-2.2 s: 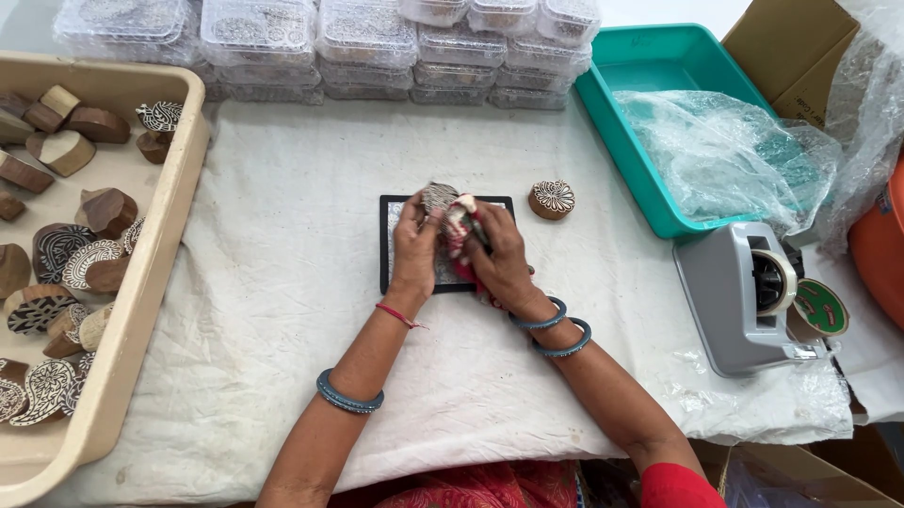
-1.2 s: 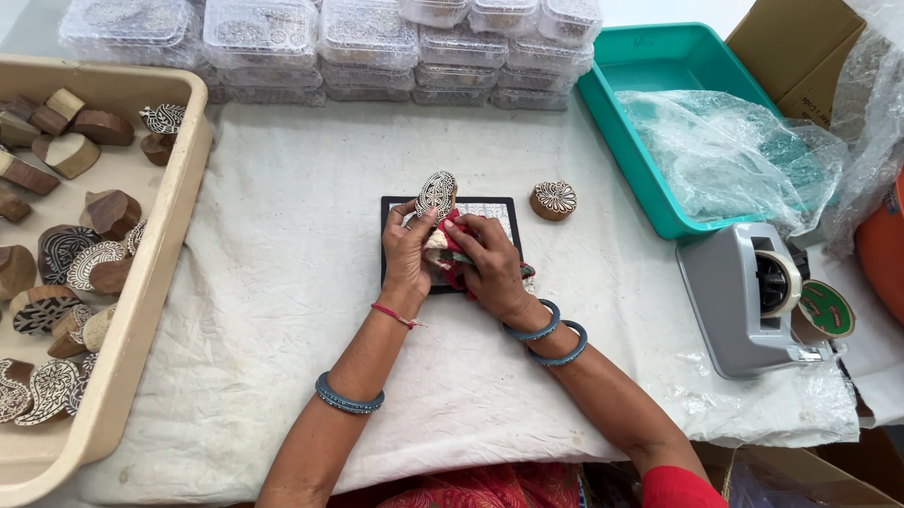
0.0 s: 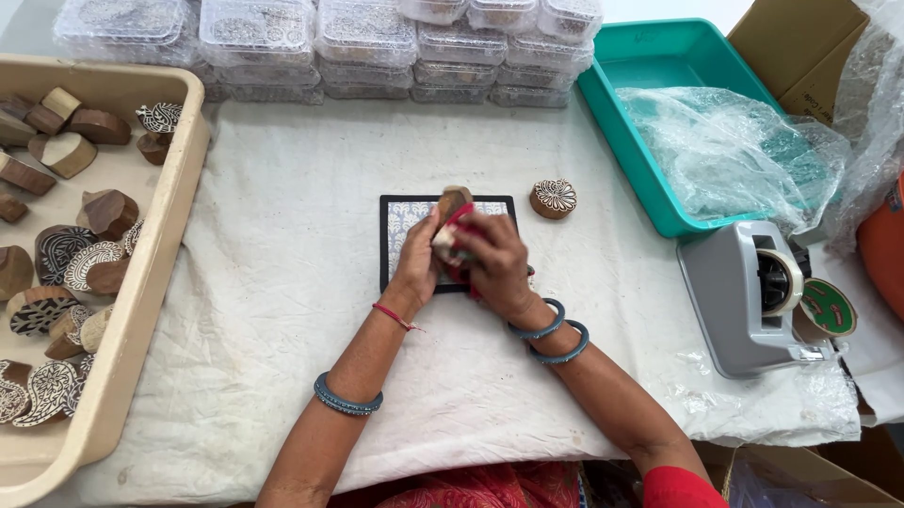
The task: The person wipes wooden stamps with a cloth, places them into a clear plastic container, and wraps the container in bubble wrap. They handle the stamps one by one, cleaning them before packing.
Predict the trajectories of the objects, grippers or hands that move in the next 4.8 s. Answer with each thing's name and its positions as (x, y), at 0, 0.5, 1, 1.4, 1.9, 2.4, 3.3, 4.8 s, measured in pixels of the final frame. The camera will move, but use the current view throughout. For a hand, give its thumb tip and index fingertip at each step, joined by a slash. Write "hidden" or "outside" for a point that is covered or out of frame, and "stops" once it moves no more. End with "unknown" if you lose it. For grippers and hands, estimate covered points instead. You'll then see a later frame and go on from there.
oval carved wooden stamp: (453, 206) (460, 207) (462, 207) (462, 208) (478, 218) (446, 203) (433, 197) (445, 204)
red floral cloth: (455, 243) (465, 237) (474, 239) (496, 236) (498, 249) (469, 238) (448, 246) (491, 234)
left hand: (430, 208)/(460, 212) (441, 211)/(465, 221) (441, 213)/(468, 214) (465, 219)/(453, 192) (475, 230)/(477, 206) (457, 215)/(449, 208) (426, 202)/(419, 200) (459, 225)/(437, 177)
right hand: (472, 250)/(454, 224) (480, 244)/(465, 218) (489, 238)/(474, 212) (504, 227)/(493, 202) (501, 217)/(490, 195) (459, 245)/(475, 195) (456, 260)/(446, 228) (495, 230)/(480, 206)

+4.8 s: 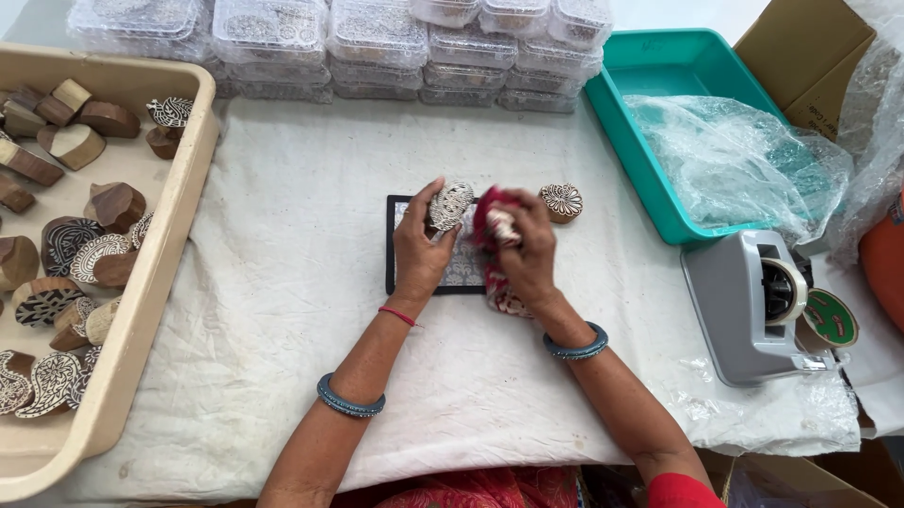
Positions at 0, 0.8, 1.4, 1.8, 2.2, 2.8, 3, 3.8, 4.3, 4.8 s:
oval carved wooden stamp: (451, 206) (454, 209) (444, 197) (454, 210) (453, 214) (462, 215) (463, 214) (457, 206) (492, 237) (558, 218)
red floral cloth: (496, 237) (487, 217) (478, 231) (481, 237) (476, 231) (494, 239) (489, 234) (649, 293) (664, 274) (664, 274)
left hand: (464, 227)/(443, 179) (481, 244)/(449, 178) (428, 206)/(433, 189) (458, 224)/(444, 187) (455, 221)/(446, 201) (449, 217)/(438, 213) (455, 221)/(442, 219) (442, 219)/(433, 216) (470, 232)/(466, 222) (471, 235)/(467, 227)
right hand: (499, 233)/(485, 209) (470, 249)/(456, 217) (469, 260)/(447, 229) (494, 244)/(475, 209) (497, 240)/(478, 204) (478, 231)/(488, 196) (481, 233)/(492, 193) (643, 263)/(643, 224) (511, 264)/(496, 206) (542, 235)/(565, 209)

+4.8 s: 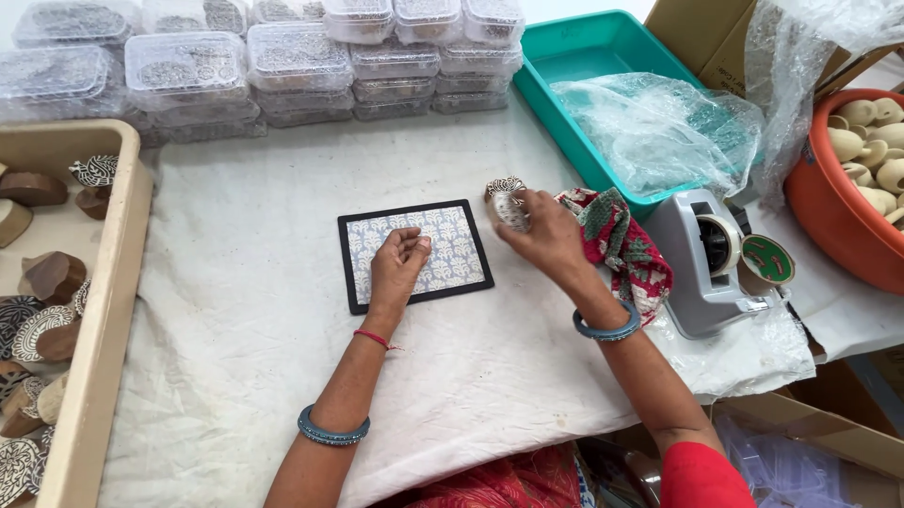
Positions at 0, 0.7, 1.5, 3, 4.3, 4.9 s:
left hand: (427, 239)/(422, 232) (429, 245)/(425, 238) (440, 251)/(438, 241) unknown
right hand: (495, 227)/(513, 199) (483, 233)/(509, 214) (486, 227)/(494, 196) (418, 261)/(410, 238) stops

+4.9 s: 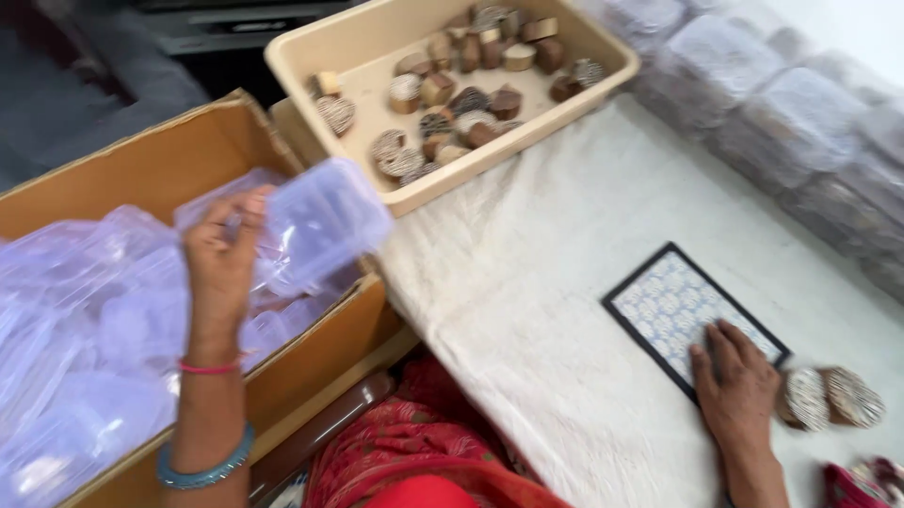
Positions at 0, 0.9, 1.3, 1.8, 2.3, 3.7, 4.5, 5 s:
red floral cloth: (864, 487) (864, 487) (864, 487) (864, 487) (864, 487) (774, 306) (753, 318) outside
clear plastic container with hinged lid: (319, 226) (772, 342) (764, 331) (745, 341) (723, 346) (726, 338) (738, 337) (739, 341)
left hand: (259, 203)/(269, 203) (745, 297)/(748, 298) (772, 341)/(786, 277) (744, 308)/(755, 285) (738, 312)/(741, 305) (739, 307)/(756, 291) (740, 335)/(757, 297) (745, 314)/(754, 299)
right hand: (697, 346)/(711, 326) (794, 358)/(825, 316) (730, 359)/(816, 306) (758, 355)/(780, 322) (791, 324)/(806, 329) (766, 314)/(805, 281) (753, 331)/(761, 311) outside

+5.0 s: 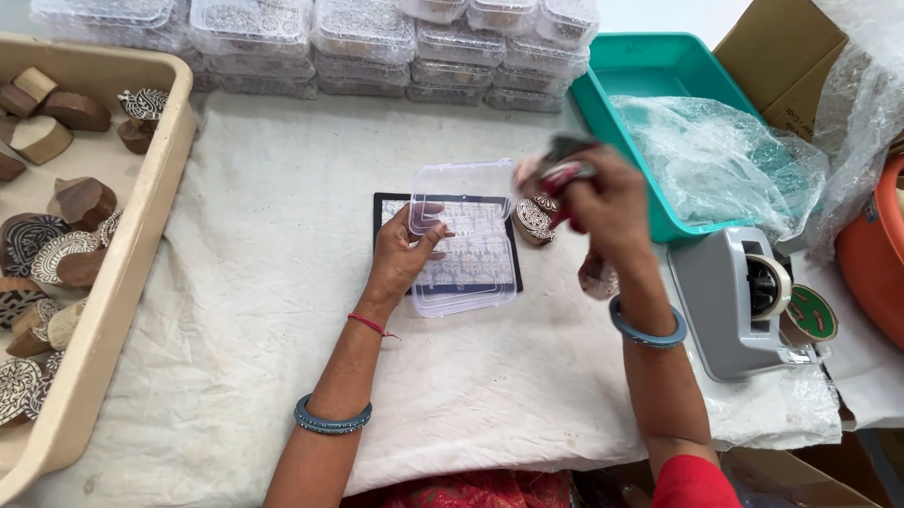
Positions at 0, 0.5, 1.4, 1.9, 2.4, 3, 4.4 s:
red floral cloth: (565, 190) (481, 249) (425, 266) (443, 236) (430, 285) (430, 232) (427, 283)
clear plastic container with hinged lid: (463, 243) (437, 221) (405, 202) (411, 201) (396, 192) (390, 196) (408, 200)
left hand: (447, 228)/(443, 209) (405, 204)/(427, 204) (359, 185)/(381, 201) (371, 191)/(385, 208) (344, 192)/(372, 201) (344, 192)/(373, 200) (356, 189)/(387, 201)
right hand: (571, 183)/(559, 167) (460, 255)/(460, 235) (435, 270)/(416, 259) (451, 250)/(436, 231) (430, 273)/(412, 263) (423, 230)/(424, 207) (429, 300)/(420, 273)

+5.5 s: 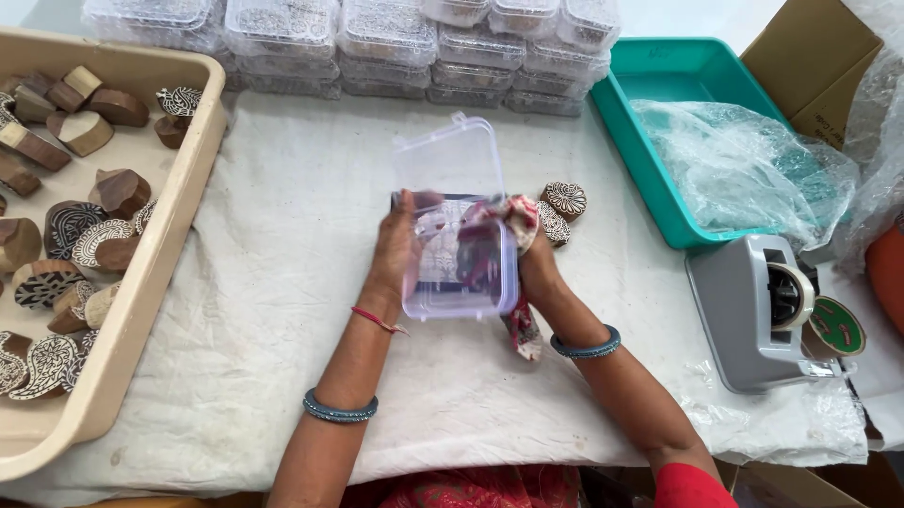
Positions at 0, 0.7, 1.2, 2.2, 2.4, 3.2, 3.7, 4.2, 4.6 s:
red floral cloth: (517, 254) (486, 292) (488, 230) (485, 235) (463, 257) (566, 198) (454, 233) (442, 233) (522, 233)
clear plastic container with hinged lid: (455, 230) (425, 203) (407, 196) (410, 186) (446, 192) (472, 257) (457, 274) (456, 276) (475, 271)
left hand: (400, 193)/(427, 198) (368, 191)/(390, 172) (374, 196)/(393, 197) (403, 208)/(424, 203) (433, 219)/(451, 215) (451, 240)/(457, 217) (442, 238)/(432, 192) (439, 230)/(397, 172) (446, 240)/(419, 171)
right hand: (500, 217)/(482, 209) (469, 251)/(458, 226) (478, 236)/(485, 187) (489, 246)/(472, 216) (469, 262)/(474, 229) (579, 192)/(586, 157) (466, 252)/(448, 224) (449, 257)/(431, 226) (528, 238)/(519, 209)

